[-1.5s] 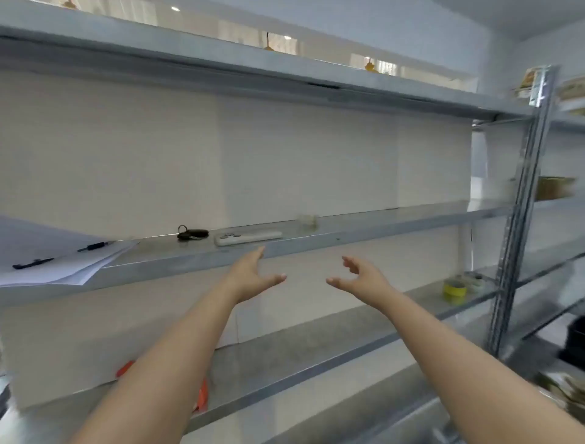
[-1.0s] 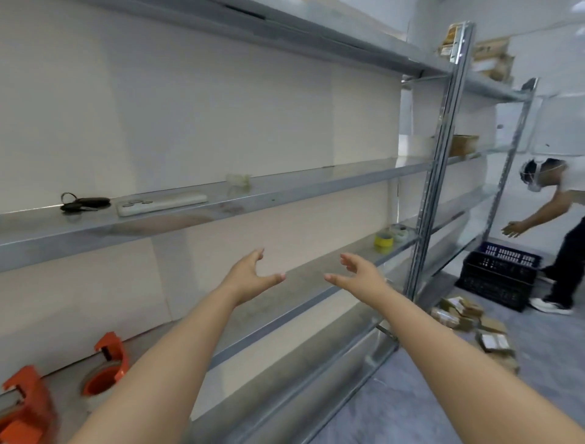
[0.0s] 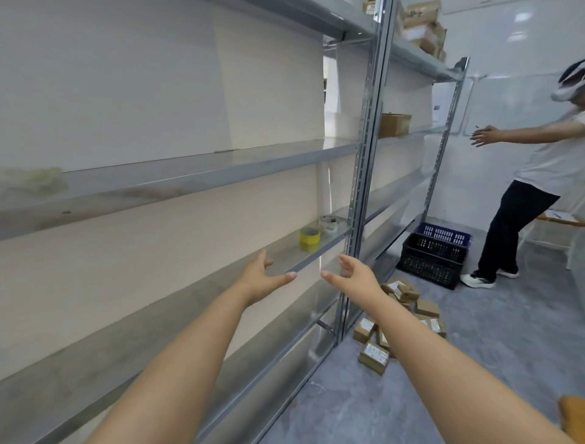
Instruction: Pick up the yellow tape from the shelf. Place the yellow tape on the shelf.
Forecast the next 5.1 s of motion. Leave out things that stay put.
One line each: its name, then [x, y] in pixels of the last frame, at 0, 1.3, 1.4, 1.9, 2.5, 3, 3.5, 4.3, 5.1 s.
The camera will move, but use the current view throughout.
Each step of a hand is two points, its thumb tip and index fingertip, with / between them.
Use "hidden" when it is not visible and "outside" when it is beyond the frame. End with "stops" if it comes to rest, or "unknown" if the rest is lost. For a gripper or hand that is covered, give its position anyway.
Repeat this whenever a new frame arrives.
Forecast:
yellow tape roll: [310, 236] [310, 236] [310, 236] [310, 236] [308, 230] [283, 233] [247, 266] [97, 372] outside
left hand: [295, 271]/[264, 246] [322, 231]/[295, 223] [320, 232]/[294, 225] [317, 241]/[294, 235] [319, 232]/[302, 229] [295, 239]/[273, 238] [265, 265]/[229, 274] [128, 369]/[62, 387] outside
right hand: [321, 272]/[340, 253] [329, 226]/[335, 216] [325, 228]/[329, 218] [318, 240]/[318, 228] [314, 236]/[308, 227] [294, 240]/[282, 229] [260, 276]/[239, 261] [120, 383]/[86, 364] outside

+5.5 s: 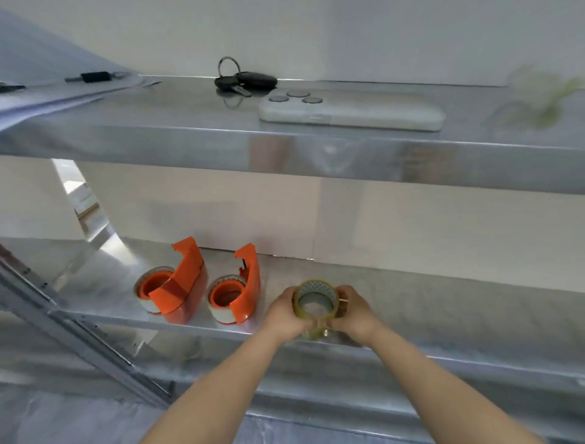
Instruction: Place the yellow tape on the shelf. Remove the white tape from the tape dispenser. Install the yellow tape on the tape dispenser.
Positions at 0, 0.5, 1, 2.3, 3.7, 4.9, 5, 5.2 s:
yellow tape roll: [316, 302] [314, 302] [314, 302] [314, 302] [314, 302] [307, 262] [296, 254] [265, 261]
thin white tape roll: [226, 298] [226, 298] [223, 299] [202, 270] [354, 298] [312, 340] stops
orange tape dispenser: [241, 287] [241, 287] [241, 282] [250, 246] [269, 260] [248, 258] [250, 260] [256, 258]
left hand: [324, 321]/[307, 290] [319, 299]/[287, 267] [225, 297]/[213, 289] [203, 251]/[228, 254] [233, 269]/[248, 266] [214, 262]/[230, 257] [214, 258]/[234, 256] [223, 250]/[243, 255]
right hand: [314, 326]/[329, 297] [307, 314]/[330, 265] [226, 315]/[238, 273] [220, 277]/[225, 272] [367, 304]/[372, 305] [312, 256]/[308, 269] [302, 248]/[297, 254] [270, 257]/[269, 257]

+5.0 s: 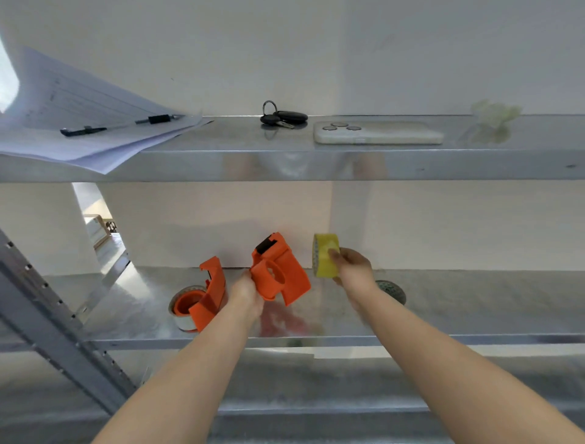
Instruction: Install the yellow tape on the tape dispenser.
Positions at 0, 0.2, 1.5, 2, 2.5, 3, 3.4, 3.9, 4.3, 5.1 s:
yellow tape roll: [325, 255] [300, 264] [272, 264] [278, 279] [281, 287] [279, 295] [274, 280] [262, 271] [269, 293] [274, 308]
orange tape dispenser: [279, 269] [287, 265] [279, 274] [287, 270] [293, 272] [295, 274] [304, 264] [282, 262] [283, 278] [283, 293]
left hand: [248, 269]/[267, 265] [259, 260]/[278, 262] [287, 279]/[278, 266] [291, 302]/[282, 282] [296, 309]/[283, 285] [296, 319]/[283, 303] [289, 300]/[279, 278] [268, 273]/[269, 262] [275, 294]/[278, 290] [270, 309]/[260, 312]
right hand: [329, 250]/[327, 255] [307, 259]/[303, 260] [281, 260]/[283, 262] [303, 224]/[299, 227] [318, 217]/[313, 219] [311, 229]/[311, 231] [303, 256]/[290, 259] [303, 261]/[289, 269] [288, 282]/[285, 271] [289, 293]/[304, 291]

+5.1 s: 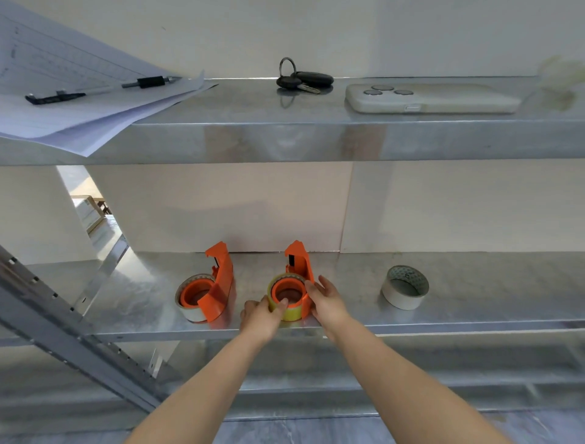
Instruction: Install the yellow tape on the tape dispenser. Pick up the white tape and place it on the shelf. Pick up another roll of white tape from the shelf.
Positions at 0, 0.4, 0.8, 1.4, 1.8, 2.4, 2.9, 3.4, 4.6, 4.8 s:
thin white tape roll: [405, 287] [405, 287] [414, 283] [555, 289] outside outside outside outside stops
left hand: [284, 298]/[271, 300] [355, 277]/[335, 247] [402, 304]/[375, 271] [533, 304]/[533, 279] outside outside outside outside outside outside
right hand: [304, 282]/[319, 277] [366, 263]/[383, 249] [401, 305]/[421, 286] [524, 302]/[550, 293] outside outside outside outside outside outside

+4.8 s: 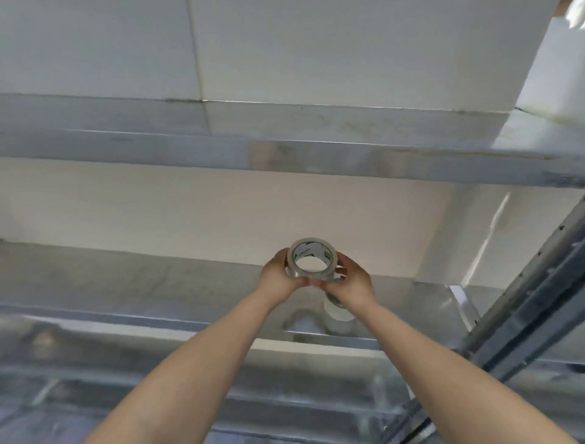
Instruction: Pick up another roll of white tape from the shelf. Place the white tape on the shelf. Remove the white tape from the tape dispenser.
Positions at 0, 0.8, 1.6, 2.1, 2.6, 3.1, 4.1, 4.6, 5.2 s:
clear white tape roll with green label: [312, 259] [27, 296] outside outside outside outside outside stops
left hand: [319, 280]/[302, 253] [21, 320]/[1, 289] outside outside outside outside outside outside outside
right hand: [305, 280]/[322, 255] [10, 325]/[41, 286] outside outside outside outside outside outside outside

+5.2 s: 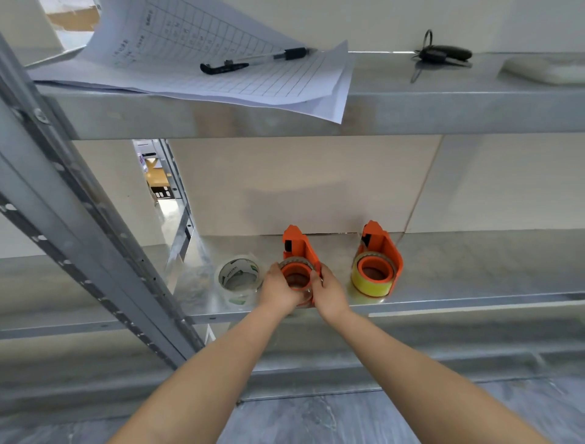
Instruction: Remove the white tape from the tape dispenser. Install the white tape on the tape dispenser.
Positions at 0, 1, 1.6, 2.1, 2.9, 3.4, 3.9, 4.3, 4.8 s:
clear white tape roll with green label: [239, 277] [239, 277] [239, 277] [239, 277] [240, 279] [278, 247] [271, 223] [261, 241] [258, 237]
thin white tape roll: [296, 276] [270, 254] [227, 249] [300, 261] [291, 291] stops
orange tape dispenser: [300, 260] [284, 229] [243, 232] [222, 229] [226, 230] [220, 209] [245, 216] [261, 219] [271, 214]
left hand: [312, 292]/[288, 268] [264, 253]/[267, 248] [197, 244]/[228, 243] [183, 254]/[198, 244] [181, 249]/[199, 243] [189, 231]/[196, 216] [220, 217]/[234, 216] [250, 216]/[268, 221] [277, 248]/[250, 224]
right hand: [313, 269]/[309, 265] [316, 238]/[315, 222] [247, 260]/[249, 253] [306, 263]/[309, 263] [243, 299]/[239, 285] [282, 244]/[286, 252] [275, 238]/[284, 232] [265, 265]/[275, 255] [298, 253]/[292, 231]

